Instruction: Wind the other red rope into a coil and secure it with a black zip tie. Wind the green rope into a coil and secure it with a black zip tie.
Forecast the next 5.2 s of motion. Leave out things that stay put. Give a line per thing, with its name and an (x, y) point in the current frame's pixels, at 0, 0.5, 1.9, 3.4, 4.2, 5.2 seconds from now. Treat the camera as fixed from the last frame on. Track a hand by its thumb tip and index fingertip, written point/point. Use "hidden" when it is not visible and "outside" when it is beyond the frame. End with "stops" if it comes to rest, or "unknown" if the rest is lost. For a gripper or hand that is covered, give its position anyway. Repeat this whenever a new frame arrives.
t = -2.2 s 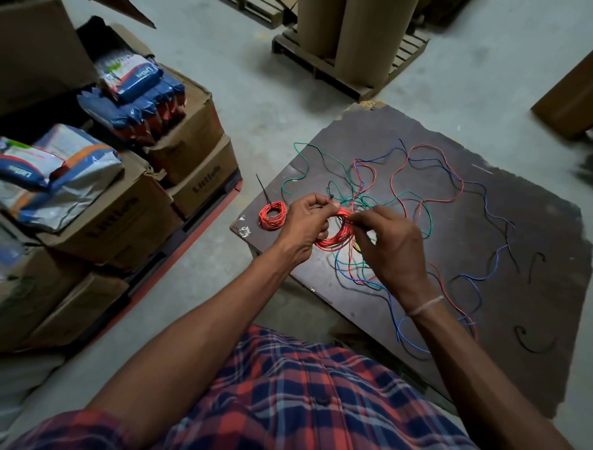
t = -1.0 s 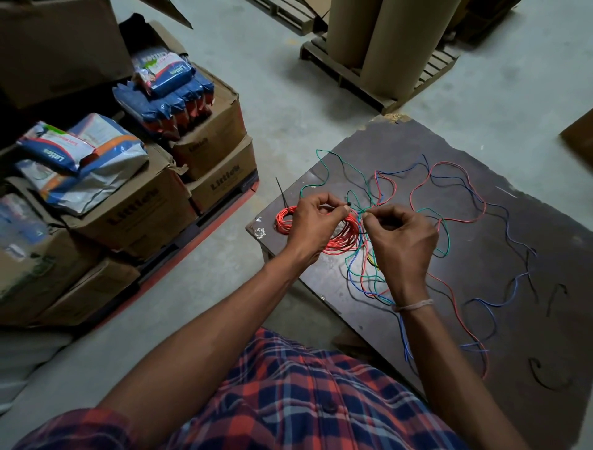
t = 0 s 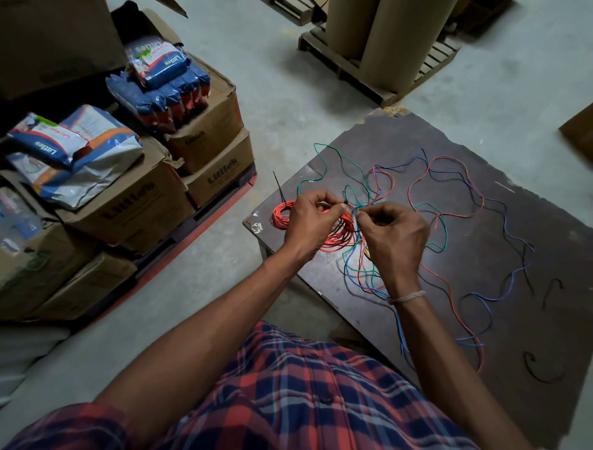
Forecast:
coiled red rope: (337, 233) (337, 233) (326, 248) (308, 241) (306, 234) (305, 235)
black zip tie: (352, 209) (352, 208) (349, 217) (302, 225) (326, 256) (329, 261)
green rope: (361, 193) (361, 193) (361, 193) (361, 193) (406, 223) (392, 173)
left hand: (343, 205)/(342, 206) (344, 207)/(342, 210) (338, 230)/(339, 230) (311, 231)/(300, 233) (310, 252)/(312, 252) (336, 184)/(325, 187)
right hand: (362, 211)/(361, 212) (359, 211)/(358, 214) (356, 207)/(361, 210) (344, 253)/(345, 250) (365, 271)/(363, 266) (376, 228)/(375, 227)

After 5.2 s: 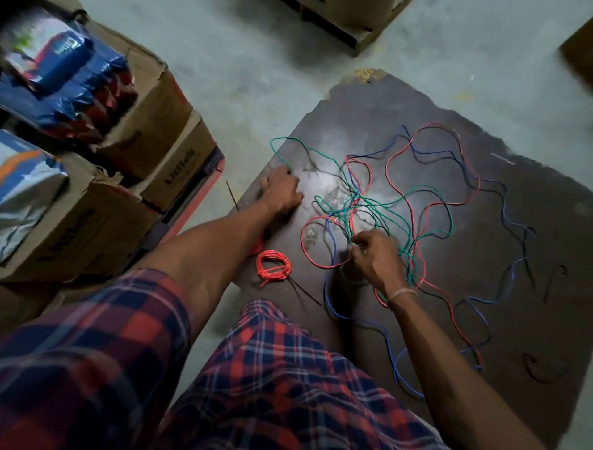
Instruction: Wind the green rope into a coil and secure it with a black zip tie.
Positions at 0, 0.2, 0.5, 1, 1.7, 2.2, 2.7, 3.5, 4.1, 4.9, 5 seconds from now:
green rope: (363, 209) (351, 203) (335, 207) (371, 254) (431, 295) (455, 340) (452, 312) (452, 338) (422, 317) (406, 311) (392, 303)
left hand: (302, 195)/(291, 197) (304, 184)/(312, 180) (311, 181)/(318, 190) (348, 194)/(357, 188) (397, 257)/(413, 263) (400, 266)/(409, 252) (426, 310)/(449, 307) (404, 299)/(409, 292) (403, 275)/(423, 267) (388, 306)/(413, 287) (382, 288)/(400, 273)
right hand: (355, 248)/(353, 244) (361, 218)/(358, 212) (343, 175)/(334, 133) (366, 202)/(364, 209) (432, 244)/(432, 247) (451, 336)/(454, 340) (495, 214)/(483, 229) (481, 301)/(483, 320) (377, 308)/(379, 332) (405, 244)/(406, 259) (385, 270)/(385, 292)

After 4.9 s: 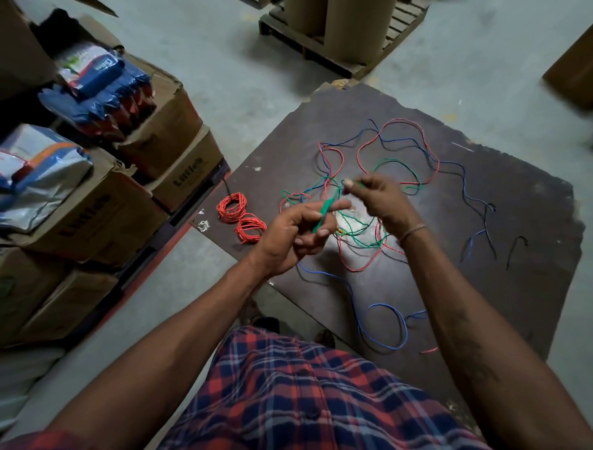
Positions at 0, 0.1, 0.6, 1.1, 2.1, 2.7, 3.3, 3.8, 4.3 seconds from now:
green rope: (327, 209) (317, 203) (321, 194) (340, 196) (329, 220) (286, 155) (302, 199) (286, 189) (310, 194)
loose red rope: (378, 227) (378, 227) (378, 227) (378, 227) (378, 227) (378, 227) (378, 227) (363, 224) (373, 224)
left hand: (321, 217)/(347, 209) (316, 203)/(336, 199) (324, 192)/(320, 203) (340, 202)/(338, 226) (324, 214)/(336, 237) (303, 157)/(307, 159) (295, 199)/(282, 211) (278, 167)/(278, 178) (308, 172)/(305, 182)
right hand: (346, 182)/(346, 194) (332, 208)/(333, 227) (357, 213)/(357, 225) (347, 183)/(348, 195) (365, 194)/(364, 192) (332, 238)/(321, 235) (365, 196)/(369, 206) (359, 240)/(363, 236) (357, 182)/(364, 190)

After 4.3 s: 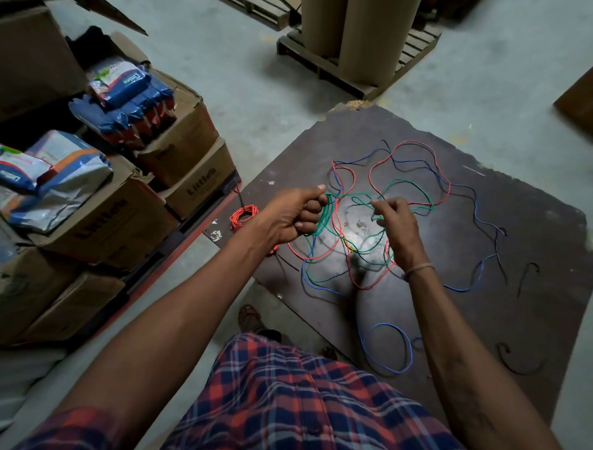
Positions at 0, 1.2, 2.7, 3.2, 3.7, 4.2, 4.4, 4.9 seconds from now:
green rope: (325, 212) (322, 199) (333, 198) (333, 177) (314, 185) (338, 216) (323, 198) (328, 204)
left hand: (323, 189)/(320, 200) (341, 226)/(317, 219) (333, 196)/(327, 224) (328, 164)/(352, 176) (322, 192)/(318, 213) (339, 206)/(355, 226) (323, 180)/(341, 188) (335, 208)/(331, 224)
right hand: (371, 202)/(377, 209) (364, 229)/(368, 233) (396, 176)/(388, 184) (340, 208)/(343, 239) (373, 207)/(375, 221) (349, 193)/(347, 200) (322, 231)/(323, 249) (375, 183)/(383, 194)

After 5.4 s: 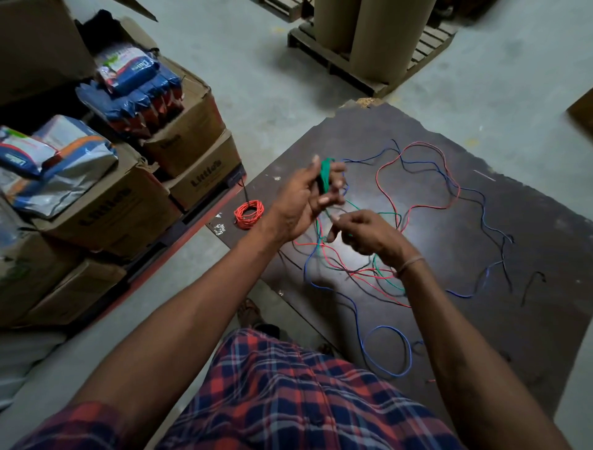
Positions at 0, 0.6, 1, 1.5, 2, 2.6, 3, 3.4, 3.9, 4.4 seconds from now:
green rope: (325, 175) (336, 197) (330, 157) (324, 178) (299, 178) (308, 178) (320, 174) (333, 188) (323, 156) (313, 192)
loose red rope: (398, 227) (398, 227) (398, 227) (398, 227) (390, 231) (396, 259) stops
left hand: (320, 158)/(346, 171) (339, 183)/(348, 209) (322, 139)/(358, 146) (351, 193)/(334, 200) (307, 180)/(303, 195) (316, 179)/(318, 192) (329, 169)/(334, 182) (331, 170)/(353, 183) (325, 139)/(345, 146) (337, 218)/(315, 210)
right hand: (332, 217)/(332, 239) (389, 176)/(378, 185) (349, 204)/(342, 221) (361, 218)/(360, 223) (388, 230)/(391, 235) (395, 229)/(389, 222) (348, 187)/(347, 187) (348, 181)/(351, 194) (343, 193)/(343, 220) (360, 219)/(364, 216)

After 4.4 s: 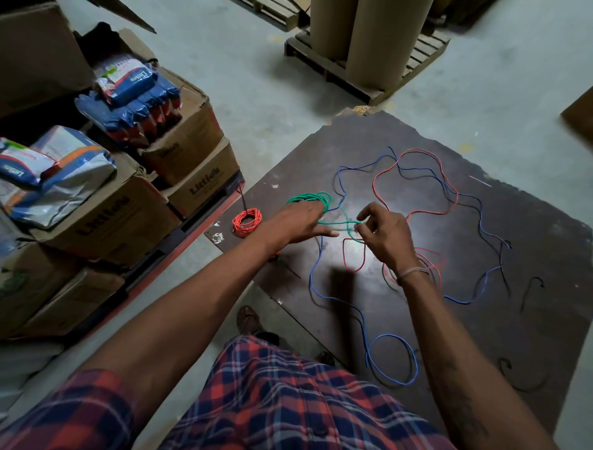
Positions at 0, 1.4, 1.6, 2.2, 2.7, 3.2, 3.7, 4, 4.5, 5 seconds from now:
green rope: (310, 200) (334, 196) (341, 190) (328, 185) (334, 181) (317, 171) (345, 202) (342, 180) (336, 186) (314, 190)
left hand: (335, 227)/(313, 219) (339, 199)/(333, 221) (345, 175)/(354, 197) (336, 186)/(329, 218) (328, 167)/(358, 183) (331, 168)/(335, 205) (345, 177)/(357, 214) (341, 161)/(364, 190) (319, 159)/(351, 166) (297, 164)/(329, 169)
right hand: (358, 227)/(361, 224) (359, 175)/(356, 184) (347, 189)/(341, 199) (356, 202)/(358, 212) (342, 206)/(340, 220) (349, 220)/(347, 225) (376, 162)/(375, 160) (367, 179)/(369, 178) (364, 208)/(361, 207) (336, 204)/(340, 204)

